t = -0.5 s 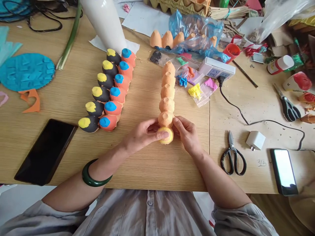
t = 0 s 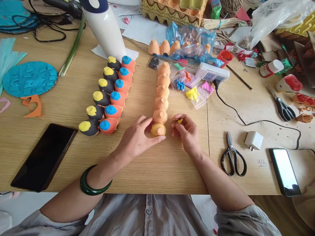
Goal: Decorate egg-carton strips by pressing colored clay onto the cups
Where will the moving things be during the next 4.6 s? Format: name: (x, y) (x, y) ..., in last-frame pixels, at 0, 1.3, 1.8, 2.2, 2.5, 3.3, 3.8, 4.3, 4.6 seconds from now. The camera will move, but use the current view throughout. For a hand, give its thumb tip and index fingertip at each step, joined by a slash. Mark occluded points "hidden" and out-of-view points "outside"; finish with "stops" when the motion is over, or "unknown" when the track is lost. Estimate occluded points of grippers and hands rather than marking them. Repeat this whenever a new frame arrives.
small piece of yellow clay: (180, 121) (165, 128) (168, 130) (171, 128) (168, 128) (164, 130) stops
left hand: (165, 136)/(158, 123) (165, 128)/(164, 128) (166, 129)/(163, 133) (164, 129)/(162, 134) (163, 129)/(160, 134) (164, 130)/(168, 125) (164, 129)/(165, 126) (165, 131)/(167, 130) (164, 131)/(167, 131)
right hand: (173, 121)/(174, 118) (168, 133)/(163, 128) (167, 133)/(163, 130) (171, 130)/(168, 125) (172, 130)/(165, 125) (168, 129)/(162, 133) stops

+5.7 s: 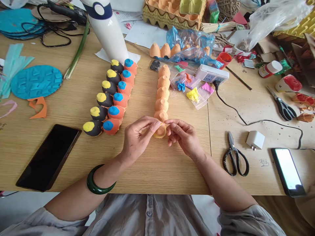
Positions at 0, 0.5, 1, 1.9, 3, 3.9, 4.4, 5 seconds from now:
small piece of yellow clay: (164, 124) (164, 127) (164, 127) (167, 128) (172, 120) (171, 122) (167, 127) (164, 130)
left hand: (160, 122)/(163, 128) (161, 124)/(163, 132) (161, 124)/(163, 131) (162, 126)/(166, 130) (161, 122)/(157, 116) (161, 124)/(159, 120) (164, 126)/(164, 126) (164, 124)/(163, 124)
right hand: (171, 124)/(165, 123) (170, 129)/(165, 120) (167, 132)/(161, 123) (169, 127)/(168, 135) (171, 120)/(173, 124) (171, 121)/(170, 125) (167, 126)/(167, 128) (165, 130)/(164, 130)

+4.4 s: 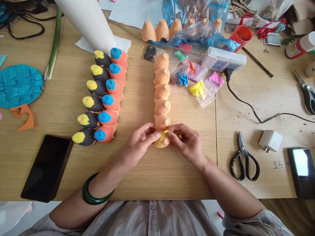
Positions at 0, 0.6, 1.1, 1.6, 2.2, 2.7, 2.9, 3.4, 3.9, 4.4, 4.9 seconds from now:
peach egg-carton strip: (162, 100) (161, 103) (161, 103) (160, 103) (152, 99) (162, 104) (170, 100) (159, 104) (160, 107) (162, 107) (163, 107)
left hand: (162, 132)/(163, 131) (163, 131)/(162, 129) (166, 135)/(165, 129) (164, 132)/(164, 129) (161, 134)/(163, 126) (168, 145)/(174, 137) (166, 140)/(176, 139) (167, 146)/(172, 139) (171, 147)/(173, 139) (170, 146)/(174, 137) (171, 152)/(174, 139)
right hand: (167, 133)/(166, 133) (164, 137)/(163, 136) (165, 139)/(164, 140) (164, 139)/(161, 136) (171, 128)/(166, 125) (169, 139)/(169, 137) (170, 137)/(170, 136) (167, 141)/(169, 140) (164, 142)/(170, 141) stops

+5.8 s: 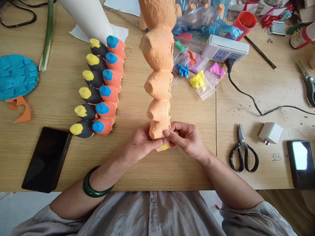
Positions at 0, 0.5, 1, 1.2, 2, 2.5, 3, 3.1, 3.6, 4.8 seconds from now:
left hand: (173, 138)/(169, 132) (170, 143)/(175, 131) (171, 144)/(171, 130) (173, 144)/(172, 130) (169, 139)/(173, 130) (169, 138)/(170, 129) (166, 137)/(169, 131) (167, 139)/(171, 131) (166, 144)/(169, 133) (171, 151)/(173, 136)
right hand: (161, 133)/(170, 140) (166, 124)/(173, 134) (164, 128)/(170, 136) (162, 130)/(169, 138) (163, 128)/(170, 136) (163, 129)/(170, 137) (167, 123)/(173, 132) (168, 123)/(173, 132) (163, 127)/(170, 135) (161, 130)/(167, 137)

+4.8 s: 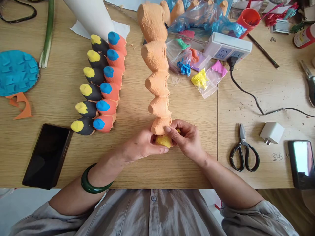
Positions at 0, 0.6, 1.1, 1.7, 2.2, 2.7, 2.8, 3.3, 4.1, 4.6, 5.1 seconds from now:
peach egg-carton strip: (158, 96) (160, 95) (163, 94) (162, 95) (159, 94) (166, 91) (167, 91) (176, 82) (179, 80) (165, 85) (177, 80)
left hand: (172, 149)/(174, 134) (171, 149)/(172, 138) (167, 138)/(171, 131) (170, 140)/(172, 132) (167, 139)/(171, 128) (166, 133)/(173, 125) (165, 130)/(174, 126) (172, 140)/(172, 136) (169, 131)/(172, 136) (171, 135)/(173, 133) (168, 134)/(172, 133)
right hand: (163, 127)/(169, 135) (164, 125)/(170, 134) (166, 124)/(173, 134) (165, 125)/(173, 134) (167, 125)/(173, 133) (175, 118)/(179, 130) (178, 116)/(181, 130) (182, 121)/(179, 125) (183, 119)/(179, 123) (179, 122)/(177, 126) (180, 123)/(175, 121)

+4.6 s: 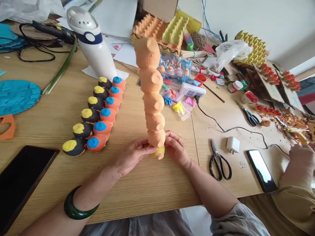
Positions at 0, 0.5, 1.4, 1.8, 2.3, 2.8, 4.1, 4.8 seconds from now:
peach egg-carton strip: (154, 110) (162, 108) (156, 111) (151, 114) (154, 112) (159, 110) stops

